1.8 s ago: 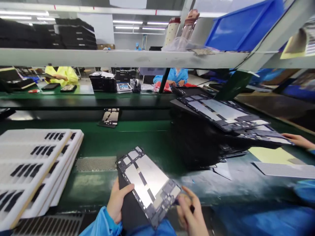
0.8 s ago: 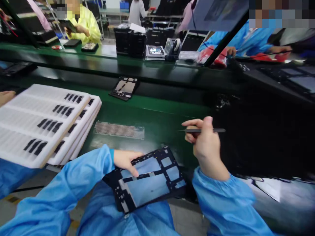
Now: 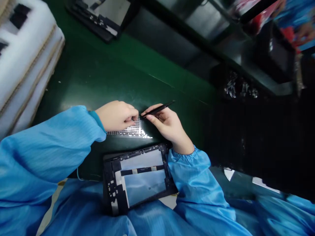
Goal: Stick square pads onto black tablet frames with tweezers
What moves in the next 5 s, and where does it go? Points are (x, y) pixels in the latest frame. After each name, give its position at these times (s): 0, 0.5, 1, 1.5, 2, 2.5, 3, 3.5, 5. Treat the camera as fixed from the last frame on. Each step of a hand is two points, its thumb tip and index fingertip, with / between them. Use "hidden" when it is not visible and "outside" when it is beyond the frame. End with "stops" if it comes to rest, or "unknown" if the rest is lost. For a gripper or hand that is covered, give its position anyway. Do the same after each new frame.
black tweezers: (157, 109) (156, 109) (170, 140) (146, 169) (155, 121) (155, 121) (160, 163) (159, 167) (180, 160)
clear sheet of square pads: (123, 130) (124, 131) (122, 127) (112, 127) (114, 135) (115, 136) (116, 130) (115, 131) (112, 128)
left hand: (131, 121)/(132, 122) (131, 121)/(133, 121) (133, 122)/(133, 121) (132, 126)/(132, 126) (128, 126)/(131, 128) (129, 125)/(131, 128) (131, 125)/(132, 125) (130, 123)/(131, 126) (142, 128)/(134, 125)
right hand: (145, 114)/(145, 111) (143, 116)/(145, 112) (154, 141)/(155, 137) (131, 164)/(132, 160) (142, 128)/(143, 124) (140, 127)/(143, 123) (145, 160)/(149, 154) (138, 158)/(138, 150) (160, 154)/(162, 148)

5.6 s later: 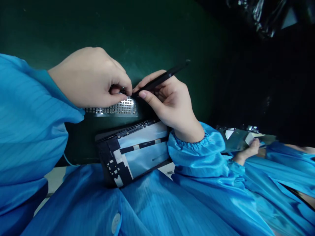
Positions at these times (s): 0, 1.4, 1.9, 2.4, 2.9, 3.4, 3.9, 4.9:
black tablet frame: (140, 151) (140, 151) (140, 151) (148, 145) (146, 143) (155, 167) hidden hidden
black tweezers: (161, 78) (161, 81) (213, 96) (213, 168) (210, 178) (264, 121) hidden hidden
clear sheet of square pads: (91, 108) (91, 109) (96, 105) (93, 98) stops
left hand: (127, 92)/(126, 93) (122, 94)/(122, 91) (131, 96)/(125, 93) (143, 160)/(131, 131) (136, 158)/(131, 121) (149, 169)/(139, 140) unknown
right hand: (136, 94)/(138, 88) (135, 98)/(135, 91) (197, 99)/(192, 98) (189, 162)/(195, 160) (183, 162)/(190, 160) (161, 189)/(181, 180) unknown

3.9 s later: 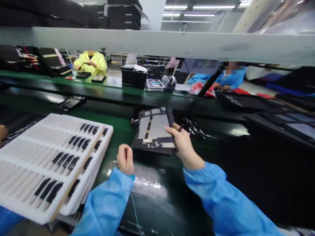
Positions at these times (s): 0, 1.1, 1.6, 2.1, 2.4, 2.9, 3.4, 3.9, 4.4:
black tablet frame: (155, 129) (108, 106) (108, 106) (108, 106) (108, 106) hidden hidden hidden hidden
black tablet frame: (293, 126) (293, 126) (309, 122) (224, 184) (176, 218) (166, 210) stops
black tweezers: (178, 128) hidden outside hidden outside (165, 165) (166, 164) (171, 201) (172, 182)
clear sheet of square pads: (138, 175) (138, 175) (138, 175) (138, 175) (138, 175) (134, 167) stops
left hand: (133, 143)/(130, 139) (275, 165)/(257, 156) outside unknown
right hand: (167, 128)/(167, 126) outside outside unknown

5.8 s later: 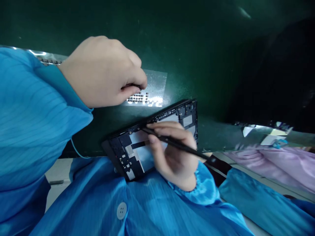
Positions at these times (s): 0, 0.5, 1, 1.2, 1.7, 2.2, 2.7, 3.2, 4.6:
black tweezers: (177, 144) (182, 76) (184, 79) (222, 85) (213, 124) (183, 81) (184, 81) (224, 119) (238, 153)
clear sheet of square pads: (89, 75) (89, 77) (91, 76) (93, 77) (99, 79) (89, 79) (89, 77) (97, 79) (92, 79)
left hand: (134, 85)/(135, 84) (134, 84)/(136, 88) (137, 82)/(138, 85) (141, 81)/(138, 85) (145, 83)/(137, 82) (141, 81)/(133, 84) (151, 82)/(134, 84) (148, 85)/(137, 83) (151, 150)/(133, 118)
right hand: (150, 134)/(156, 128) (150, 93)/(155, 86) (151, 95)/(157, 85) (190, 93)/(187, 93) (184, 120)/(191, 118) (154, 96)/(155, 87) (157, 97)/(159, 88) (196, 114)/(200, 113) (220, 147)/(222, 146)

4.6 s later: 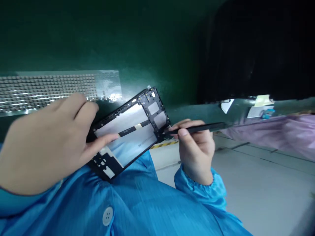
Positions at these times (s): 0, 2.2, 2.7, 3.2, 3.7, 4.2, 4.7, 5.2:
black tablet frame: (128, 133) hidden outside outside outside outside hidden hidden
black tablet frame: hidden hidden hidden (288, 102) (131, 141) stops
black tweezers: (193, 130) hidden hidden hidden hidden (95, 39) (117, 47) (131, 133)
clear sheet of square pads: (57, 90) (57, 90) (57, 90) (57, 90) (53, 92) (68, 100) (64, 98) (64, 95)
left hand: (111, 144)/(98, 118) (104, 126)/(83, 102) unknown

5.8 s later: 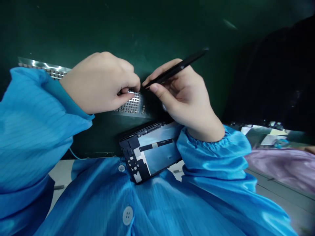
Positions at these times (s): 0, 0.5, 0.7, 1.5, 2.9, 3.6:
black tweezers: (175, 69) (177, 70) (210, 120) (179, 73) (235, 112) (176, 76)
clear sheet of square pads: (89, 87) (87, 85) (88, 86) (86, 88) (105, 93) (91, 91)
left hand: (130, 90)/(130, 92) (133, 90)/(131, 92) (130, 87)/(131, 89) (137, 88)/(132, 91) (136, 88)/(135, 88) (144, 89)/(134, 87)
right hand: (146, 84)/(151, 77) (150, 87)/(155, 82) (178, 118)/(180, 113) (151, 90)/(154, 84) (187, 115)/(188, 109) (147, 90)/(150, 87)

